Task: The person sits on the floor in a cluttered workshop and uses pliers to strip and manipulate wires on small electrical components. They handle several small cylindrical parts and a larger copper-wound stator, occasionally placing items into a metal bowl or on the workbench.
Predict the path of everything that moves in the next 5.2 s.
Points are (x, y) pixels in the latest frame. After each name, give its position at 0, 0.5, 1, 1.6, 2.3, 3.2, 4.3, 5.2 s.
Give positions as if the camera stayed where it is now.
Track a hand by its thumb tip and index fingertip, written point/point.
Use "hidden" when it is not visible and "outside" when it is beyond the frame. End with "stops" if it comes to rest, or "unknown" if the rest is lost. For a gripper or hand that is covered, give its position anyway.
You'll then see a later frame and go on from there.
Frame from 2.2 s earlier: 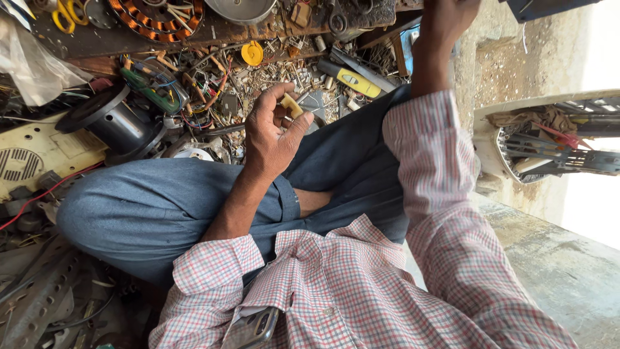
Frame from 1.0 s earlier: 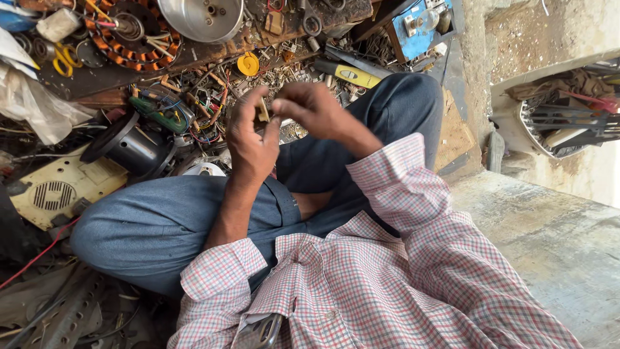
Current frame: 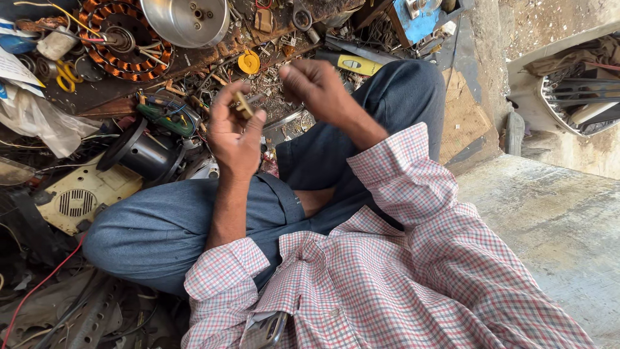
small cream plastic gear with metal pin: (243, 105) (252, 104) (257, 104) (247, 100) (245, 96) (249, 102) (252, 108) (251, 110)
left hand: (267, 113)/(242, 85) (270, 114)/(252, 84) (271, 114)/(250, 84) (261, 108)/(245, 82) (262, 104)/(239, 79) (268, 109)/(243, 84) (269, 125)/(242, 91) (262, 129)/(248, 106)
right hand: (281, 71)/(287, 93) (266, 105)/(271, 101) (267, 101)/(282, 99) (264, 100)/(268, 100) (263, 93)/(260, 90) (262, 95)/(263, 98) (278, 103)/(268, 92) (281, 106)/(277, 101)

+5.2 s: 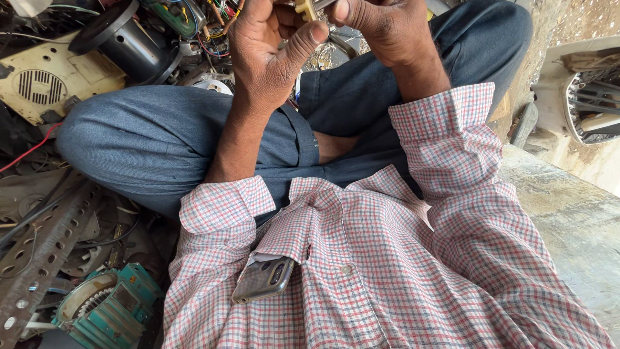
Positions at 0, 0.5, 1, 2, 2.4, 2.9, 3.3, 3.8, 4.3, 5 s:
small cream plastic gear with metal pin: (307, 8) (317, 16) (311, 13) (105, 49) (1, 67) hidden hidden hidden (245, 39) outside
left hand: (321, 35)/outside (333, 48)/outside (331, 40)/outside (98, 14)/(132, 1) outside/(2, 70) (16, 88)/(31, 59) unknown

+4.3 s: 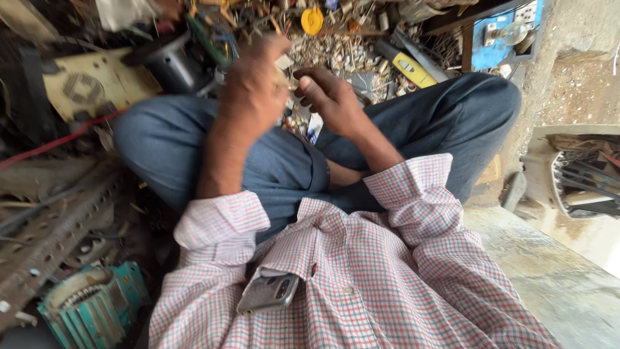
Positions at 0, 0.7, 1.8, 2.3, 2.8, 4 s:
small cream plastic gear with metal pin: (284, 80) outside outside stops
steel shaft with holes: hidden outside outside outside (353, 53) (365, 61)
left hand: (283, 80)/(286, 43) (322, 87)/(320, 55) (318, 97)/(316, 67) (320, 93)/(318, 64) (316, 66)/(311, 34) (311, 71)/(311, 58)
right hand: (303, 87)/(299, 86) (421, 3)/(426, 3) outside outside (408, 56)/(388, 69) (399, 72)/(394, 49)

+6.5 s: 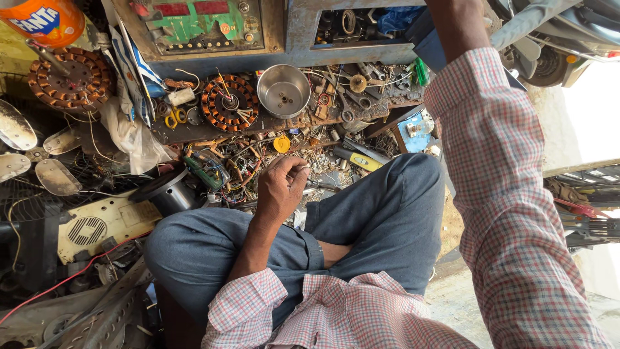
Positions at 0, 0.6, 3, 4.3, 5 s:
right hand: (433, 18)/(445, 4) (347, 176)/(346, 156) (295, 210)/(296, 194) (347, 145)/(339, 132) (329, 156)/(304, 163)

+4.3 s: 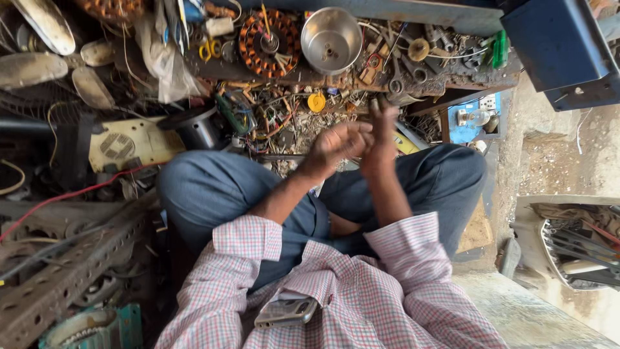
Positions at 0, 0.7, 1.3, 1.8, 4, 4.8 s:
left hand: (352, 141)/(362, 133) (372, 176)/(387, 138) (374, 190)/(372, 127) (367, 140)/(369, 125) unknown
right hand: (385, 118)/(380, 101) (362, 126)/(332, 128) (348, 125)/(336, 106) (347, 120)/(327, 111) (313, 128)/(329, 103) (308, 140)/(319, 113)

